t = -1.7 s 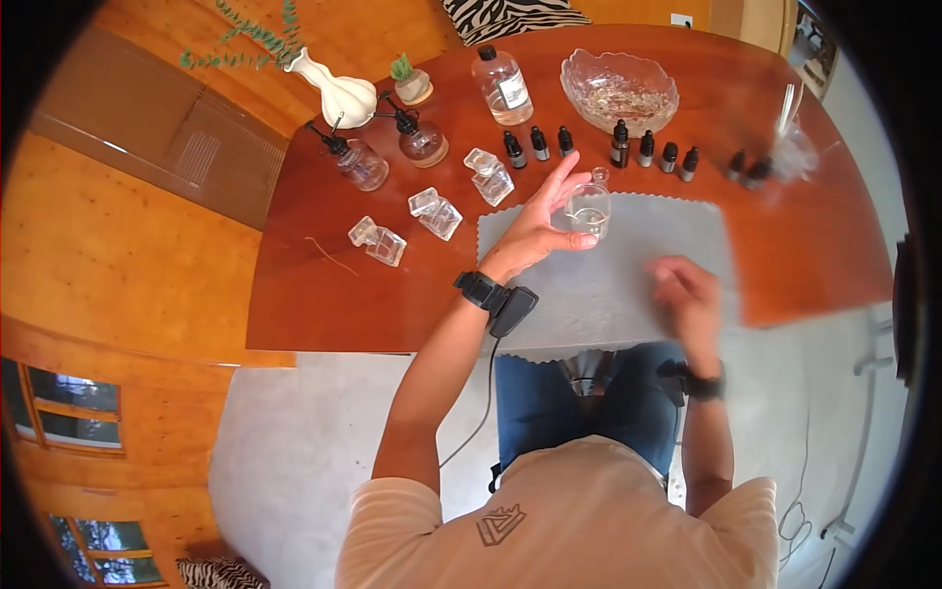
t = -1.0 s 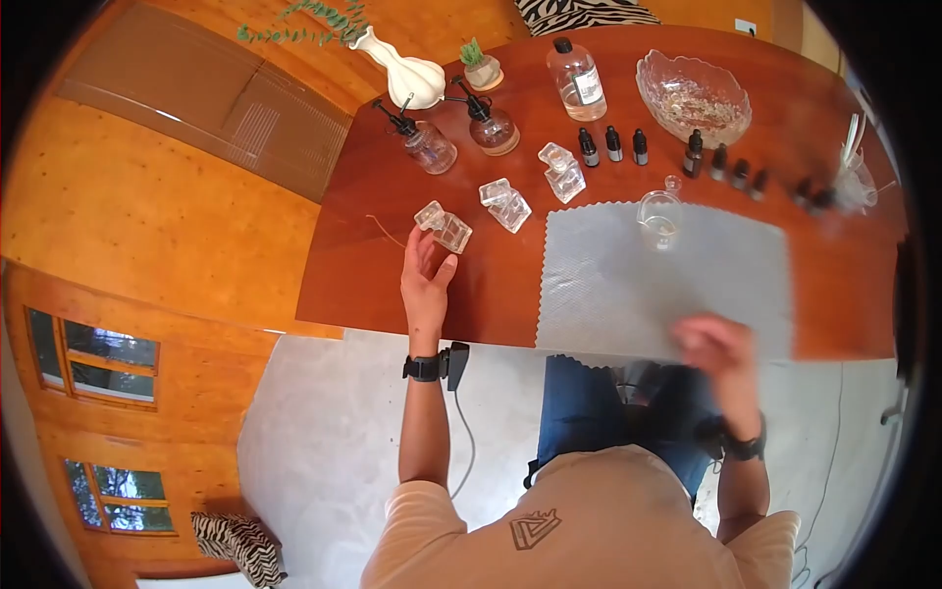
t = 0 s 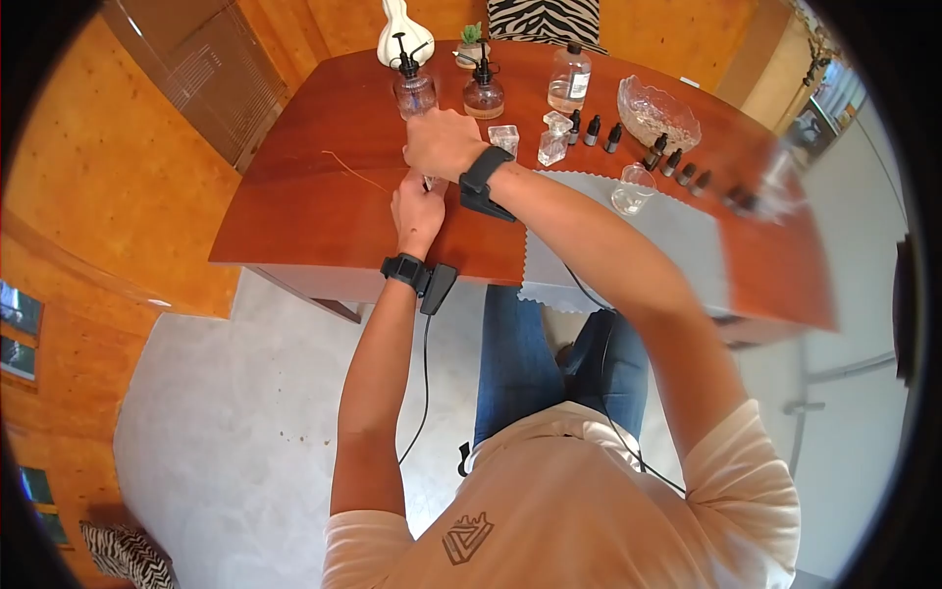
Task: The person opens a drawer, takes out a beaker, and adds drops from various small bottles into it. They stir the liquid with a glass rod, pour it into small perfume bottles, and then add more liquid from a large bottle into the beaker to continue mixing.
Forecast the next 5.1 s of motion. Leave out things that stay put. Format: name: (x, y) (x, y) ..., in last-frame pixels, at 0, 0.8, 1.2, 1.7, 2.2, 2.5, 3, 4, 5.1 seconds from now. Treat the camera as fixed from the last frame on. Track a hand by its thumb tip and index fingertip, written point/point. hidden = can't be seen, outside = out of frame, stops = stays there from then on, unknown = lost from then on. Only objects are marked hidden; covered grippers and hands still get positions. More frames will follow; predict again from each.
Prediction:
square glass perfume bottle: (440, 166) (433, 173) (440, 174) (447, 169) (448, 169) (448, 174) (448, 183) (447, 173) (469, 168)
clear perfume bottle cap: (454, 129) (499, 104) (573, 180) (690, 212) (685, 210) (685, 210) hidden hidden (696, 209)
spray pump with dip tube: hidden (440, 148) (432, 152) (423, 155) (422, 154) hidden hidden hidden (673, 200)
right hand: (420, 151)/(422, 148) (499, 110)/(491, 97) (570, 192)/(573, 172) (683, 211)/(687, 206) (533, 173)/(537, 170) (428, 162)/(433, 156) (434, 165)/(428, 157) (599, 102)/(592, 100) (685, 214)/(685, 189)

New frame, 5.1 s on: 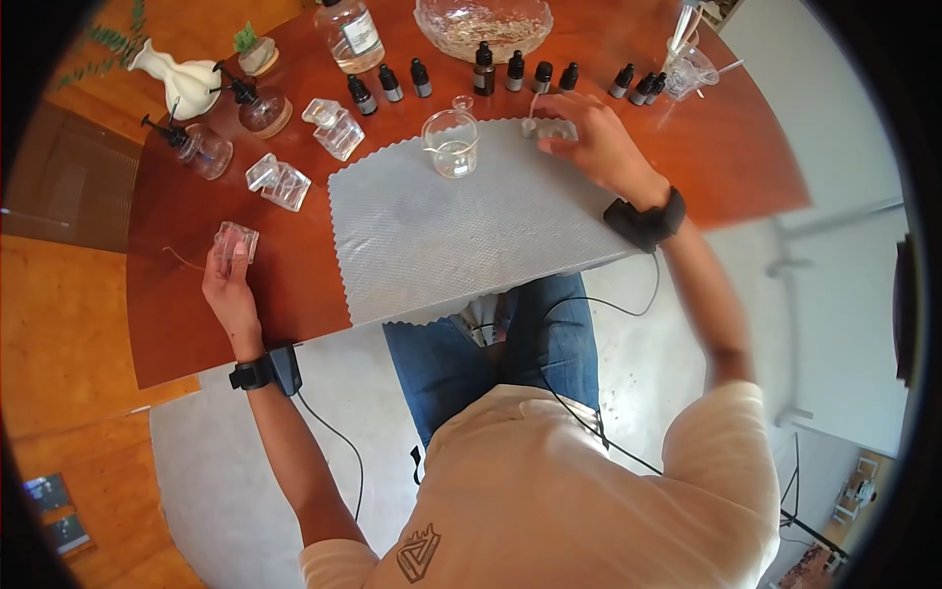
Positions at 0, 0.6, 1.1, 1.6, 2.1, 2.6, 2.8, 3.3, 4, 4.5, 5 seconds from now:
right hand: (545, 142)/(535, 106) (567, 145)/(561, 117) (566, 137)/(553, 125) (559, 207)/(550, 202) (558, 206)/(551, 205) (681, 135)/(669, 113) (744, 84)/(735, 71) (702, 59)/(706, 58) (690, 52)/(694, 56) (687, 48)/(693, 53) (687, 30)/(696, 41)

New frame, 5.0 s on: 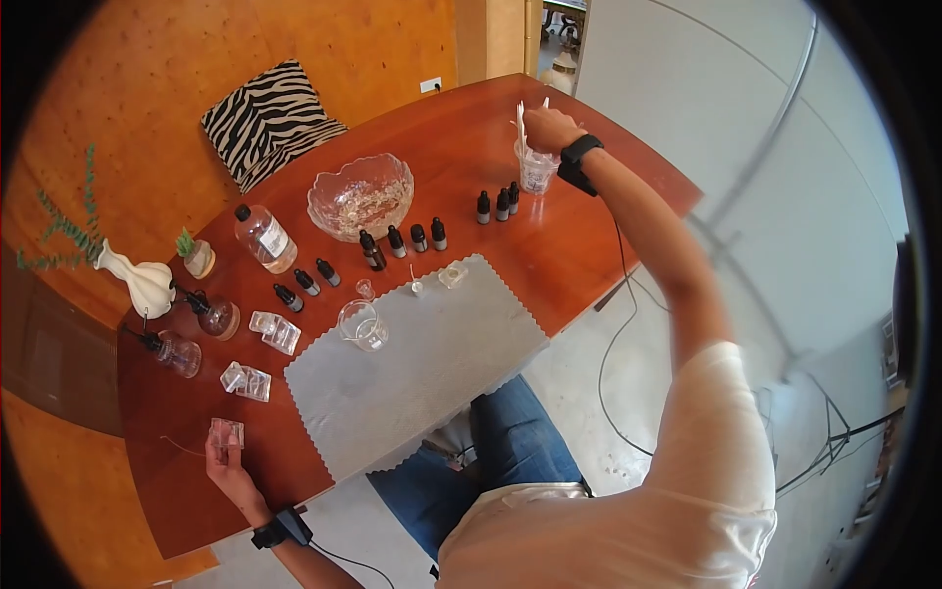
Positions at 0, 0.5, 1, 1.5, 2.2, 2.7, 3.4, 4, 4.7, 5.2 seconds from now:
glass beaker: (362, 325) (362, 325) (362, 325) (362, 325) (362, 325) (362, 325) (362, 325) (368, 322) (203, 424) (200, 424)
small clear funnel: hidden (527, 127) (188, 432) (195, 427) (198, 430) (205, 437) stops
left hand: (230, 436)/(219, 422) (232, 436)/(221, 421) (233, 439)/(218, 427) (230, 447)/(217, 435) (229, 449)/(217, 438) (229, 451)/(216, 440) (224, 445)/(219, 442) (236, 448)/(216, 437) stops
right hand: (519, 127)/(532, 130) (533, 113)/(522, 117) (193, 423)/(193, 425) (194, 419)/(197, 424) (196, 421)/(199, 426) (192, 438)/(202, 439) (383, 343)/(377, 292) (365, 354)/(360, 317) (212, 445)/(186, 422) (213, 445)/(199, 430)

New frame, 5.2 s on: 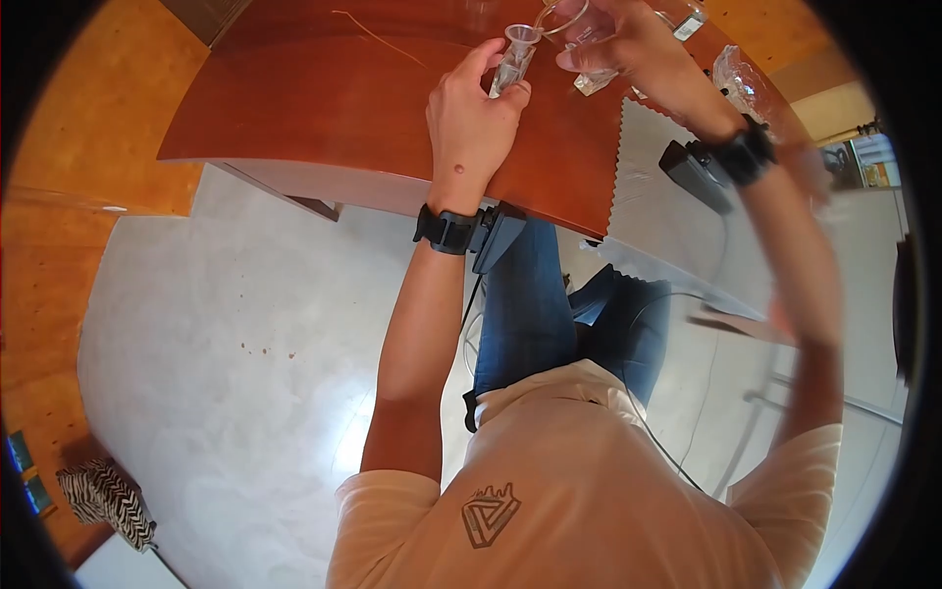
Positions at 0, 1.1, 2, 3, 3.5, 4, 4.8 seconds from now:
glass beaker: (580, 25) (571, 28) (562, 26) (576, 15) (756, 135) (740, 188) (735, 182)
left hand: (523, 86)/(501, 46) (534, 67)/(509, 11) unknown
right hand: (571, 54)/(565, 24) (569, 56)/(563, 30) (568, 57)/(556, 31) (576, 44)/(555, 7) (741, 162)/(747, 105) (723, 209)/(739, 170) (725, 199)/(731, 158)

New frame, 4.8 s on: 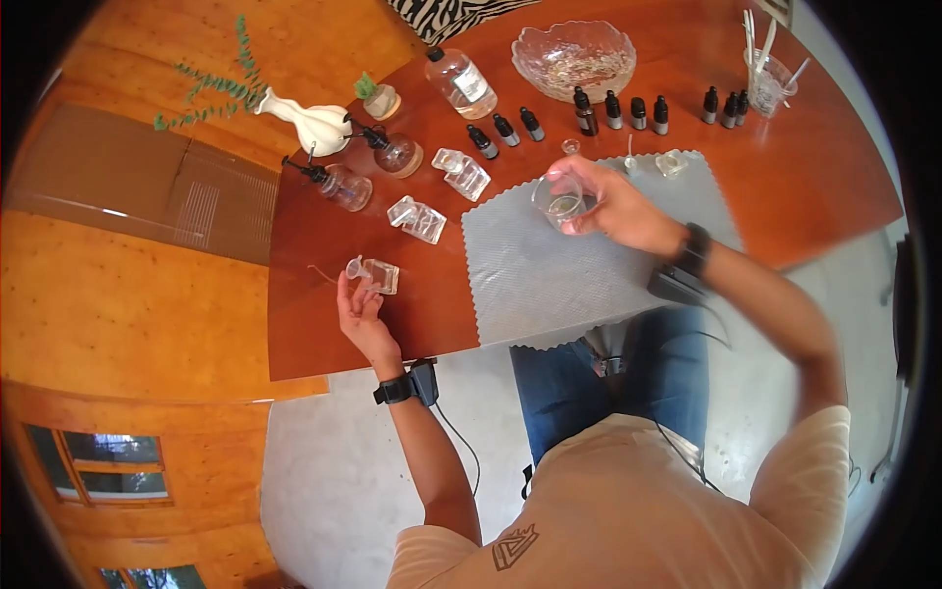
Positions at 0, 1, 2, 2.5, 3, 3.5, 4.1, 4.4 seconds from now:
small clear funnel: (356, 268) (356, 268) (316, 228) hidden hidden hidden hidden hidden
left hand: (374, 296)/(344, 271) (369, 292)/(352, 271) (381, 283)/(371, 267) (377, 285)/(366, 267) (381, 282)/(370, 264) (379, 283)/(360, 265) stops
right hand: (565, 228)/(549, 181) (398, 291)/(365, 278) (345, 235)/(331, 227) (779, 42)/(787, 44) (758, 181)/(749, 188) (687, 267)/(676, 255) (629, 180)/(628, 159) (636, 162)/(635, 170)

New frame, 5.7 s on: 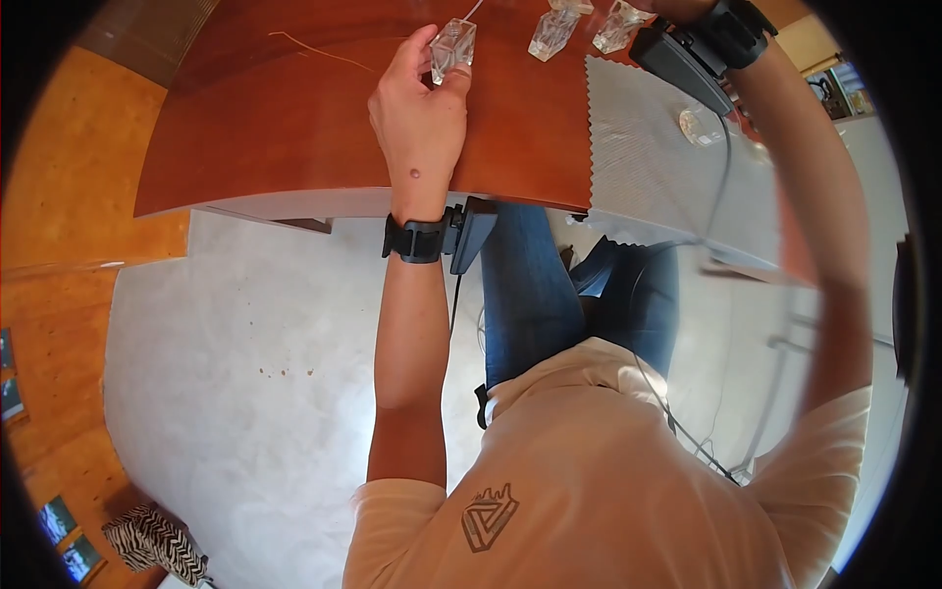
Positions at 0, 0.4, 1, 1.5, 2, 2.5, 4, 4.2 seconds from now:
spray pump with dip tube: hidden (461, 4) (458, 25) (452, 28) (457, 25) hidden (434, 31) (432, 31)

